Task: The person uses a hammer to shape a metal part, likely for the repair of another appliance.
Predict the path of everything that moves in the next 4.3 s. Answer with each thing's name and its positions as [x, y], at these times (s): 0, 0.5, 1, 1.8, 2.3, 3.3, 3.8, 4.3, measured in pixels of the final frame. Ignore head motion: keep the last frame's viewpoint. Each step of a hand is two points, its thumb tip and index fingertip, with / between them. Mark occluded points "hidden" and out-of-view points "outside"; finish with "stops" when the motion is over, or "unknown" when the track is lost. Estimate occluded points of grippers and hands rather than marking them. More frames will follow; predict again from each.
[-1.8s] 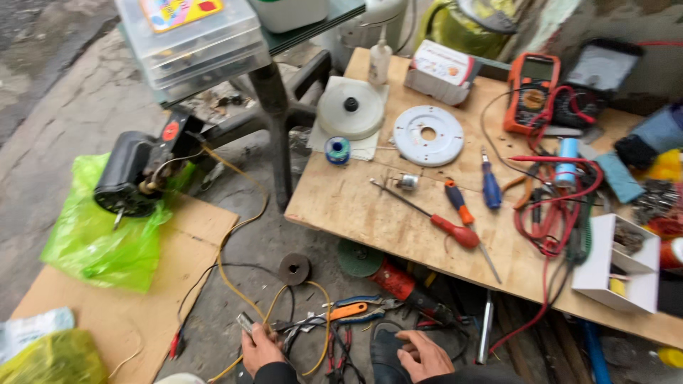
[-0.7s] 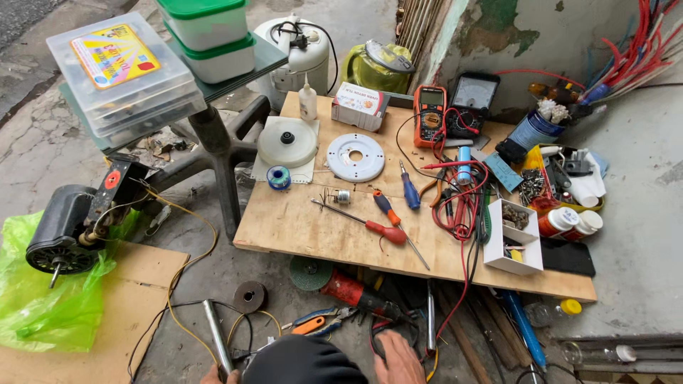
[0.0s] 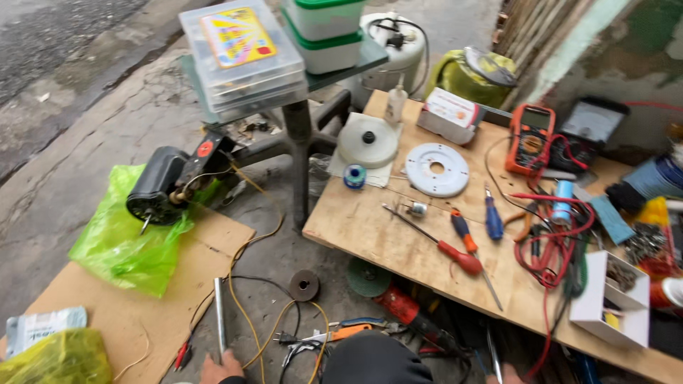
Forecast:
long chrome tube: [221, 317] [198, 325] stops
shiny chrome tube: [494, 352] [329, 333] [252, 349] [262, 329] [3, 377] [259, 341] [264, 345] [263, 348]
rusty round metal pulley: [304, 285] [304, 285] [301, 287] [291, 286] [306, 291] [291, 316] [297, 313] [301, 315]
yellow wire with alligator clips: [232, 272] [232, 272] [232, 272] [232, 272] [217, 282] [211, 282] stops
left hand: [227, 345]/[207, 346] [319, 322]/[335, 329] [263, 342]/[262, 339] [275, 330]/[274, 342] [38, 361]/[19, 382] [294, 340]/[286, 310] [291, 338]/[288, 323] [286, 336]/[290, 327]
right hand: [477, 360]/[486, 359] [353, 363]/[347, 342] [304, 308]/[300, 288] [302, 282]/[300, 282] [326, 285]/[309, 288] [305, 338]/[298, 326] [306, 341]/[303, 322] [300, 347]/[301, 325]

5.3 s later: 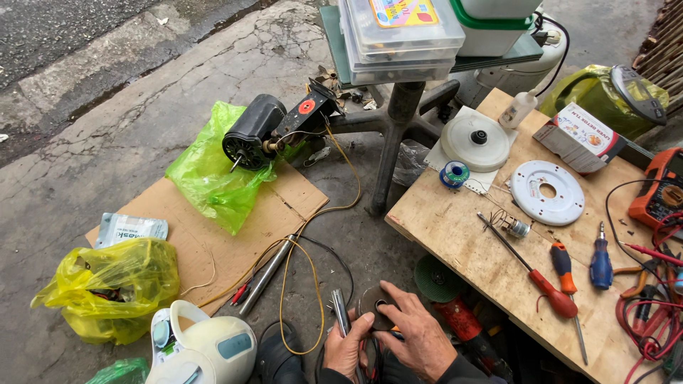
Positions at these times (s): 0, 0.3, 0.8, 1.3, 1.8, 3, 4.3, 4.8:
shiny chrome tube: [344, 322] [345, 320] [345, 273] [291, 270] [319, 252] [311, 259] [329, 248] [329, 248]
rusty round metal pulley: [378, 305] [377, 306] [387, 279] [347, 267] [352, 263] stops
long red-handled screwdriver: [533, 273] [533, 273] [533, 273] [533, 273] [533, 273] [533, 273] [533, 273] [543, 301]
left hand: [370, 320]/[364, 316] [368, 320]/[364, 317] [358, 286]/[355, 274] [303, 274]/[305, 280] [319, 254]/[317, 254] [313, 255]/[294, 245] [351, 260]/[344, 258] [438, 241]/[445, 239]
right hand: [377, 335]/[379, 315] [378, 335]/[378, 315] [380, 298]/[386, 278] [350, 288]/[349, 272] [372, 281]/[370, 270] [372, 313]/[378, 322] [512, 305]/[516, 293] [542, 319]/[537, 299]

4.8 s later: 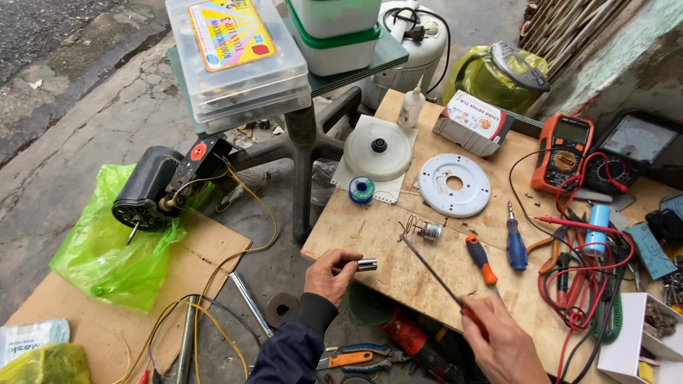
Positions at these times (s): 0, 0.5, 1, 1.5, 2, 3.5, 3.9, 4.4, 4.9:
short metal sleeve: [366, 265] [367, 261] [366, 264] [368, 265] [367, 269] [411, 298] [407, 293] [400, 297] [397, 298]
long red-handled screwdriver: [461, 305] [439, 309] [441, 315] [442, 324] [444, 331] [467, 370] [452, 366] [467, 370] [485, 372]
left hand: [354, 268]/[360, 263] [356, 263]/[362, 258] [364, 263]/[367, 265] [362, 266]/[365, 265] [364, 270]/[368, 267] [419, 324]/[422, 298] [416, 313]/[415, 291] [409, 318]/[414, 293] [406, 319]/[407, 293]
right hand: [464, 324]/[457, 303] [446, 328]/[436, 308] [453, 333]/[439, 313] [455, 345]/[441, 324] [448, 352]/[440, 329] outside/[470, 380] [454, 377]/[440, 374] outside outside/[486, 372]

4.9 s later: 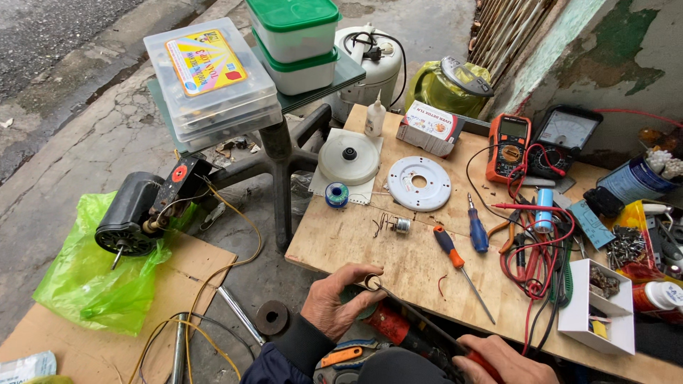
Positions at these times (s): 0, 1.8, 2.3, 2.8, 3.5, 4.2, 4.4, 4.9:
shiny chrome tube: [241, 316] [241, 316] [241, 316] [241, 316] [241, 316] [241, 316] [241, 316] [251, 292]
short metal sleeve: [372, 283] [387, 305] [381, 294] [370, 312] [296, 301] [183, 307] [174, 325] [219, 316]
long red-handled screwdriver: [457, 343] hidden hidden [459, 358] [420, 265] stops
left hand: [381, 300]/[380, 278] [402, 325]/[402, 301] [390, 314]/[393, 290] [374, 325]/[382, 304] [310, 310]/[300, 295] [198, 322]/[190, 296] [194, 333]/[178, 320] [228, 328]/[216, 319]

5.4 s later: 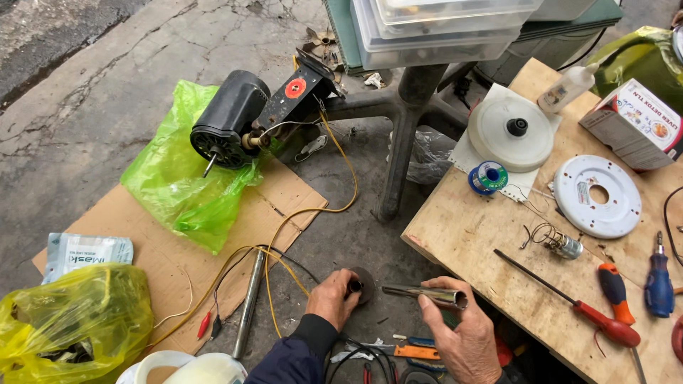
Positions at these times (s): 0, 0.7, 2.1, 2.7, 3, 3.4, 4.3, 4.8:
shiny chrome tube: [427, 294] [412, 292] [422, 298] [376, 296] [371, 294] [360, 287] [361, 295] [318, 279]
left hand: [357, 299]/[355, 288] [356, 300]/[356, 285] [358, 298]/[355, 285] [356, 299]/[356, 284] [357, 299]/[357, 284] [358, 299]/[357, 284] [359, 300]/[358, 286] [345, 293]/[341, 281]
right hand: [425, 306]/[430, 291] [410, 304]/[416, 289] [403, 286]/[402, 277] [385, 312]/[375, 291] [381, 308]/[374, 293] [377, 295]/[378, 298] [371, 310]/[365, 295] [396, 310]/[390, 282]

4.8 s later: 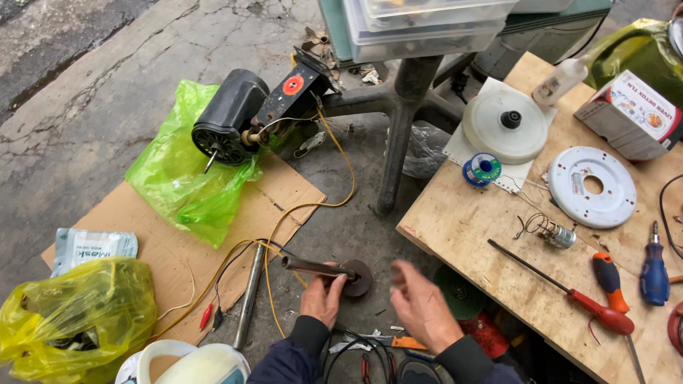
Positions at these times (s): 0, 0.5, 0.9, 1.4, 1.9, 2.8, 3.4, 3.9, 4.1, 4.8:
shiny chrome tube: [317, 269] [319, 269] [322, 269] [336, 274] [312, 278] [287, 291] [301, 275] [369, 223] [422, 220] [458, 268]
short metal sleeve: hidden hidden hidden hidden hidden hidden [352, 273] [510, 292] [648, 349] hidden
left hand: [344, 282]/[339, 271] [347, 284]/[341, 275] [348, 284]/[341, 274] [354, 287]/[349, 275] [340, 286]/[333, 277] [316, 305]/[309, 297] [325, 285]/[324, 279] [432, 258]/[424, 236] [525, 282]/[487, 235] [547, 324]/[511, 263]
right hand: [392, 296]/[386, 270] [378, 313]/[375, 301] [379, 318]/[375, 304] [378, 326]/[375, 310] [382, 314]/[378, 306] [354, 271]/[346, 264] [380, 281]/[359, 277] [500, 336]/[468, 281] outside/[587, 333] [577, 353]/[584, 296]

